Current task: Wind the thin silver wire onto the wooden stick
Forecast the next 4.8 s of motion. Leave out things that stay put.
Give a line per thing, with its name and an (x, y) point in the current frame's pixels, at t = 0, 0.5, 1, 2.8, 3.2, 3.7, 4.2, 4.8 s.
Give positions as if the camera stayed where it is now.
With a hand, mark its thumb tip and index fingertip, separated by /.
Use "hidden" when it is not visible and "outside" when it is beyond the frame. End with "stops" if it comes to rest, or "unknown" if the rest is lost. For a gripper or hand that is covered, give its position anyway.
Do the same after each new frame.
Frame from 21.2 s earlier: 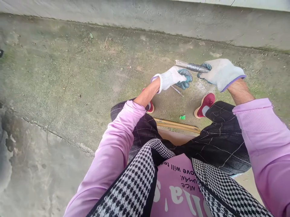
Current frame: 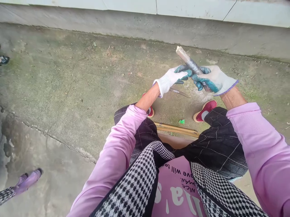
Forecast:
thick wooden stick wound with silver wire: (194, 68) (185, 65) (179, 59) hidden (166, 65) (190, 81) (166, 72) (183, 71)
thin small stick with leftover wire: (179, 92) (191, 90) (184, 84) hidden (183, 93) (186, 91) (189, 88) (187, 91)
left hand: (190, 74)/(191, 72) (192, 58)/(192, 62) (184, 51)/(185, 54) unknown
right hand: (189, 80)/(193, 78) (181, 74)/(187, 75) (178, 67)/(184, 72) (184, 79)/(187, 79) (181, 81)/(181, 83) (187, 77)/(191, 77) (182, 80)/(185, 81) (186, 79)/(186, 80)

